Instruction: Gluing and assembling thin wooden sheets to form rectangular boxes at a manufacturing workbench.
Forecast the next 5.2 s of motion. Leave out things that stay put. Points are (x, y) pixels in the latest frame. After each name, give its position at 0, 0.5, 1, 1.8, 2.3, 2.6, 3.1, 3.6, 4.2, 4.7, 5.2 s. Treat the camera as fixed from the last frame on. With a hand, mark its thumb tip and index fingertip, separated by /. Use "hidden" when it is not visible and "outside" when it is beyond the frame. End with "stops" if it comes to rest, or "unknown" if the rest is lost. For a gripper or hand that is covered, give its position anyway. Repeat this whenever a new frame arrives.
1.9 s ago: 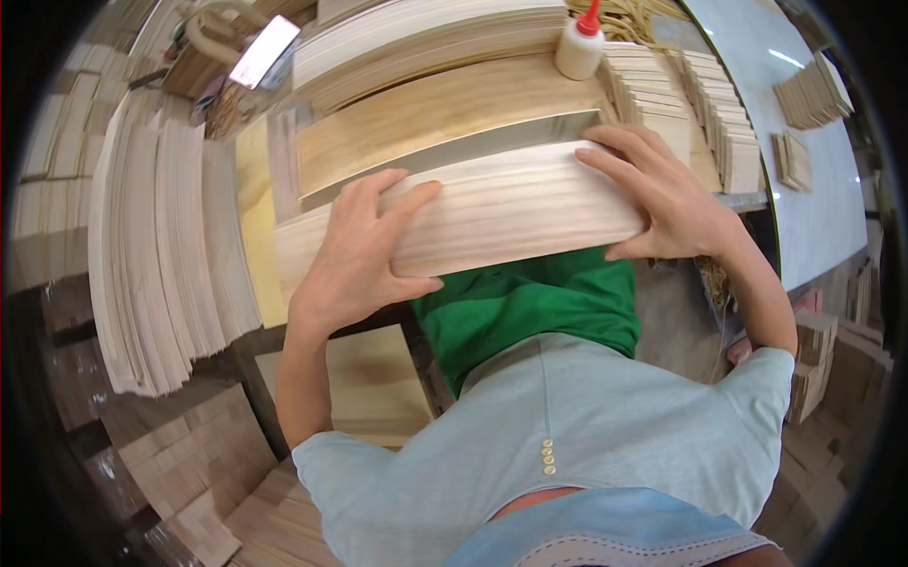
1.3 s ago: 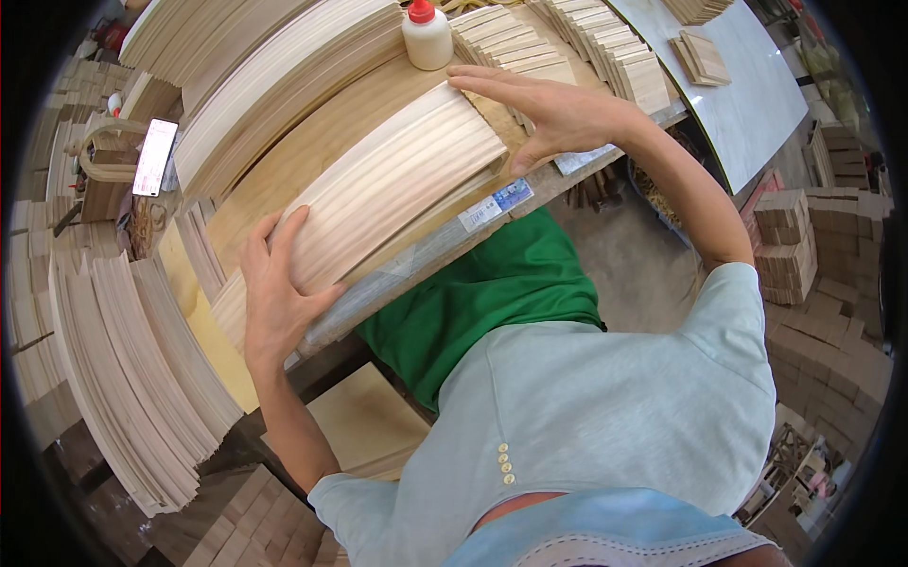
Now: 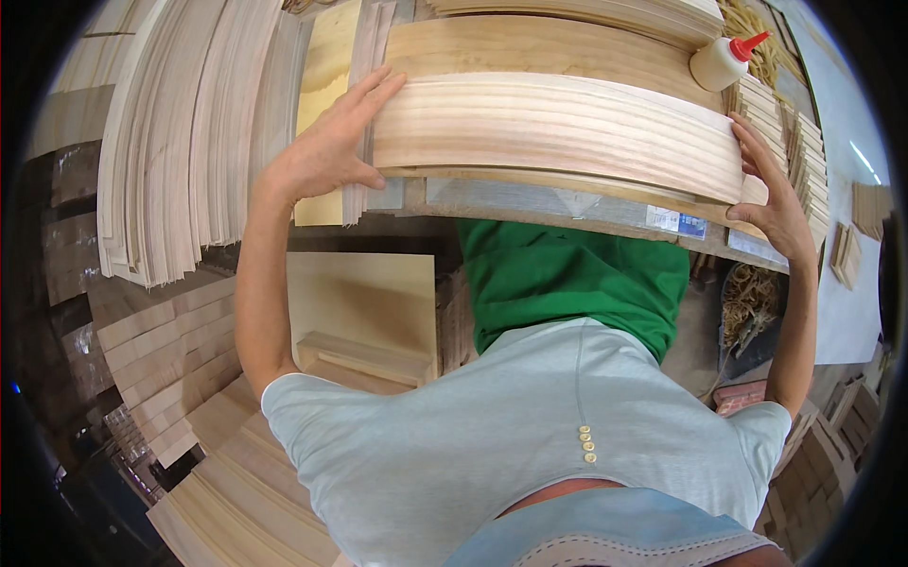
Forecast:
long rectangular wooden box: (560, 137) (572, 132) (568, 129) (575, 166) (574, 106) (580, 102) (573, 111) stops
striped wooden side panel: (560, 125) (573, 124) (582, 128) (589, 165) hidden hidden hidden hidden hidden hidden hidden
tan rubber band: hidden hidden hidden hidden hidden hidden (756, 37) (754, 56) (741, 121) (597, 150) (580, 78)
left hand: (373, 180)/(403, 76) (387, 171)/(415, 72) (357, 114)/(375, 121) (353, 146)/(377, 138) (418, 168)/(388, 67) (412, 157)/(385, 61) (382, 169)/(307, 97) (364, 193)/(317, 141) (718, 152)/(734, 62) (380, 144)/(374, 108) (399, 87)/(397, 58)
right hand: (730, 227)/(733, 123) (729, 223)/(738, 126) (731, 152)/(705, 151) (747, 197)/(725, 177) (709, 190)/(729, 99) (710, 188)/(733, 102) (754, 40)/(754, 34) outside (770, 139)/(743, 128) (772, 174)/(765, 153) (753, 123)/(741, 97)

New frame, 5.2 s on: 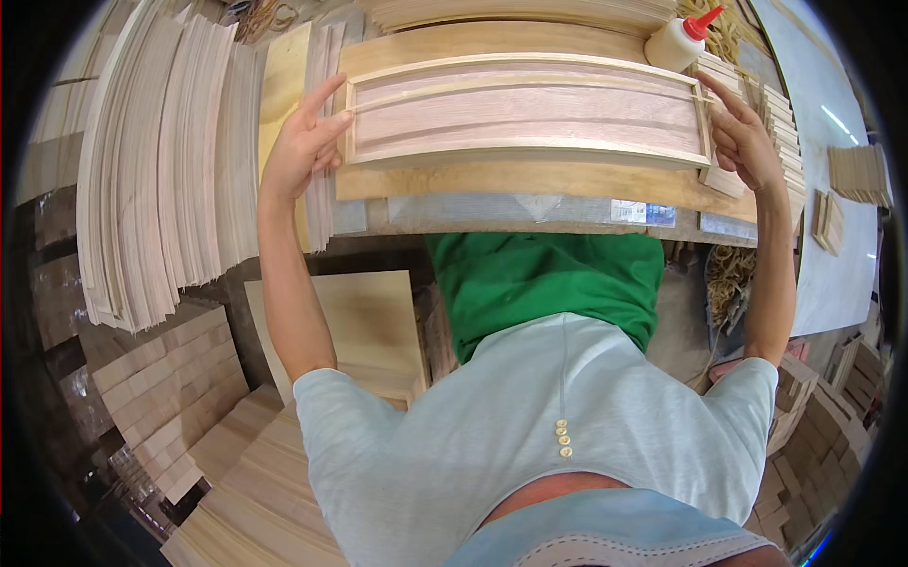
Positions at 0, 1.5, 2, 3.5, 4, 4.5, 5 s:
long rectangular wooden box: (528, 111) (524, 116) (525, 110) (537, 128) (531, 169) (540, 138) (533, 112)
tan rubber band: (528, 81) hidden hidden hidden (541, 170) (555, 204) hidden
left hand: (348, 113)/(345, 83) (329, 85)/(342, 90) (321, 86)/(329, 79) (413, 190)/(396, 82) (324, 208)/(322, 164) (331, 187)/(303, 113) (383, 182)/(341, 94)
right hand: (714, 102)/(700, 77) (684, 80)/(669, 89) (698, 83)/(679, 80) (682, 184)/(682, 83) (730, 198)/(702, 173) (730, 198)/(720, 103) (685, 180)/(701, 91)

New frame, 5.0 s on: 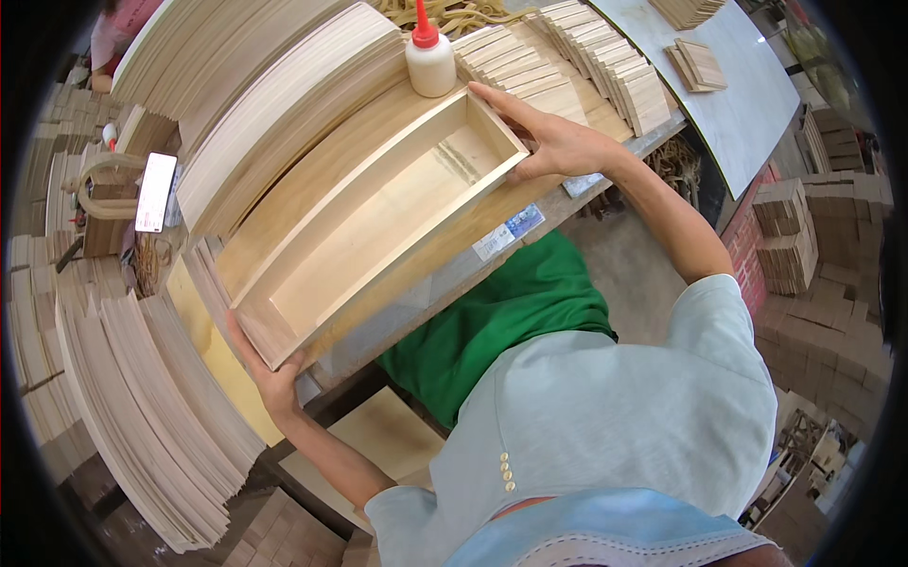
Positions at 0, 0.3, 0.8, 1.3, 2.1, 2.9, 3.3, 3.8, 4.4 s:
long rectangular wooden box: (372, 217) (381, 224) (381, 220) (381, 220) (381, 220) (380, 216) (378, 218) (383, 218) (391, 225)
tan rubber band: hidden hidden outside (461, 39) (416, 279) (354, 210) (336, 181) hidden hidden
left hand: (302, 356)/(233, 309) (301, 357)/(237, 317) (272, 383)/(238, 360) (263, 395)/(242, 375) (318, 372)/(297, 331) (259, 326)/(246, 293) (240, 304)/(244, 288) (236, 313)/(236, 294) (257, 310)/(229, 290)
right hand: (516, 178)/(473, 86) (509, 54)/(491, 16) outside outside (512, 193)/(494, 181) (512, 87)/(489, 74) (491, 70)/(476, 79) (486, 86)/(472, 93) (479, 95)/(475, 98)

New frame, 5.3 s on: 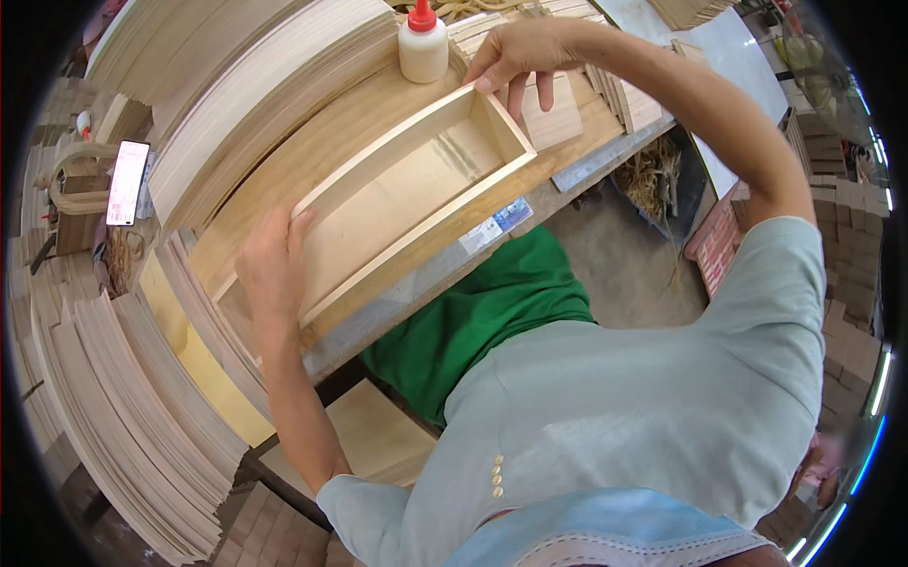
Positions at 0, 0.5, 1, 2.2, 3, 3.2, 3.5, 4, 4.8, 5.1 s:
long rectangular wooden box: (372, 220) (373, 205) (368, 217) (370, 217) (397, 207) (394, 212) (411, 224) (436, 250) (450, 263) (455, 261)
left hand: (303, 217)/(291, 209) (302, 273)/(246, 213) (307, 322)/(251, 239) (252, 306)/(211, 280) (364, 201)/(353, 182) (361, 200)/(351, 182) (356, 233)/(355, 204) (473, 231)/(440, 162) (542, 203)/(508, 134) (540, 204)/(506, 133)
right hand: (474, 87)/(468, 92) (481, 86)/(469, 76) (496, 173)/(418, 105) (487, 91)/(471, 88) (488, 106)/(482, 107) (488, 107)/(477, 105) (520, 137)/(489, 89) (535, 224)/(496, 126) (538, 231)/(503, 131) (542, 232)/(502, 133)

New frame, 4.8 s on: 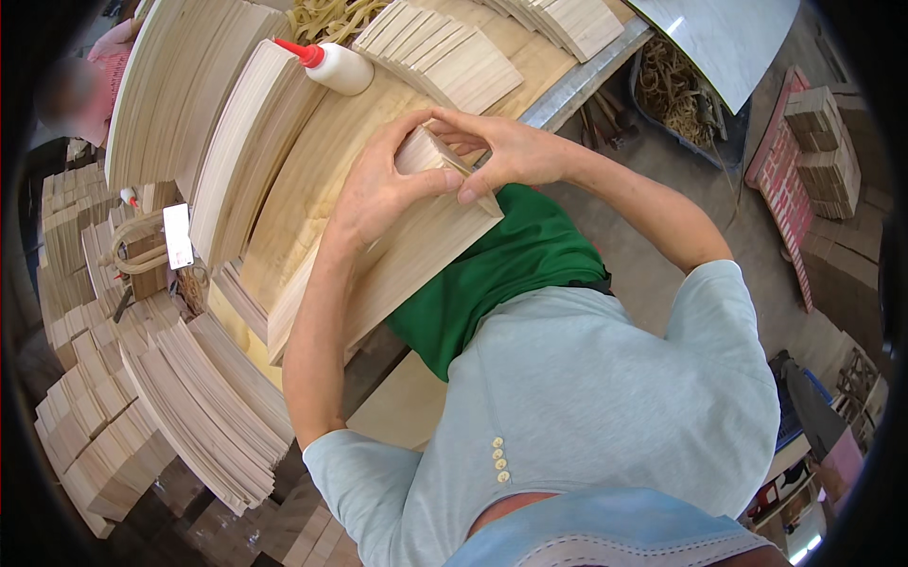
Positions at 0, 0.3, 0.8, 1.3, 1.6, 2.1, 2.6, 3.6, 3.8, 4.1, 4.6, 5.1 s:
long rectangular wooden box: (390, 252) (392, 250) (395, 246) (388, 248) (394, 249) (390, 257) (328, 229) (324, 236) (322, 233) (316, 238) (318, 234) (269, 241)
left hand: (452, 180)/(428, 117) (453, 180)/(427, 116) (448, 170)/(432, 113) (448, 203)/(410, 119) (449, 264)/(405, 171) (456, 274)/(416, 181) (417, 233)/(392, 185) (384, 235)/(341, 183) (364, 254)/(302, 201) (368, 257)/(308, 207) (354, 282)/(310, 247) (298, 282)/(289, 282)
right hand: (466, 205)/(429, 113) (463, 207)/(427, 116) (459, 202)/(427, 114) (467, 207)/(430, 118) (464, 176)/(431, 142) (465, 175)/(443, 155) (443, 174)/(403, 139) (418, 148)/(411, 134) (410, 161)/(425, 153) (417, 167)/(442, 162) (400, 113)/(411, 112) (355, 158)/(301, 131)

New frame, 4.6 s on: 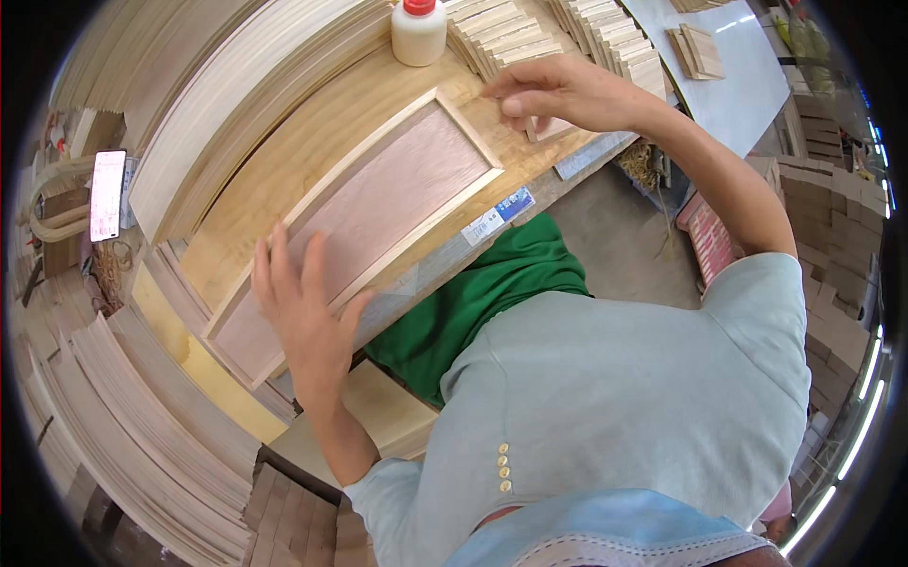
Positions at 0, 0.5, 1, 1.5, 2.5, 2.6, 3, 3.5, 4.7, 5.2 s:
long rectangular wooden box: (355, 227) (328, 229) (292, 394) (390, 521) (397, 509) (373, 505) stops
long thin wooden sheet: (234, 85) (234, 85) (234, 85) (234, 85) (234, 85) (234, 85) (234, 85) (238, 82) (270, 187) (379, 247)
long thin wooden sheet: hidden hidden hidden hidden hidden hidden hidden hidden (252, 172) (333, 194)
left hand: (368, 292)/(325, 241) (300, 286)/(285, 285) (286, 518)/(268, 553) (383, 458)/(379, 447) (404, 465)/(402, 475) (386, 473)/(380, 482) (164, 259)/(138, 261) (168, 225)/(148, 227) (204, 289)/(180, 286) (305, 335)/(271, 330)
right hand: (502, 112)/(493, 112) (459, 147)/(395, 85) (400, 256)/(246, 238) (416, 438)/(364, 439) (429, 401)/(407, 397) (418, 388)/(394, 383) (351, 45)/(335, 20) outside (368, 71)/(379, 14) (492, 206)/(485, 146)

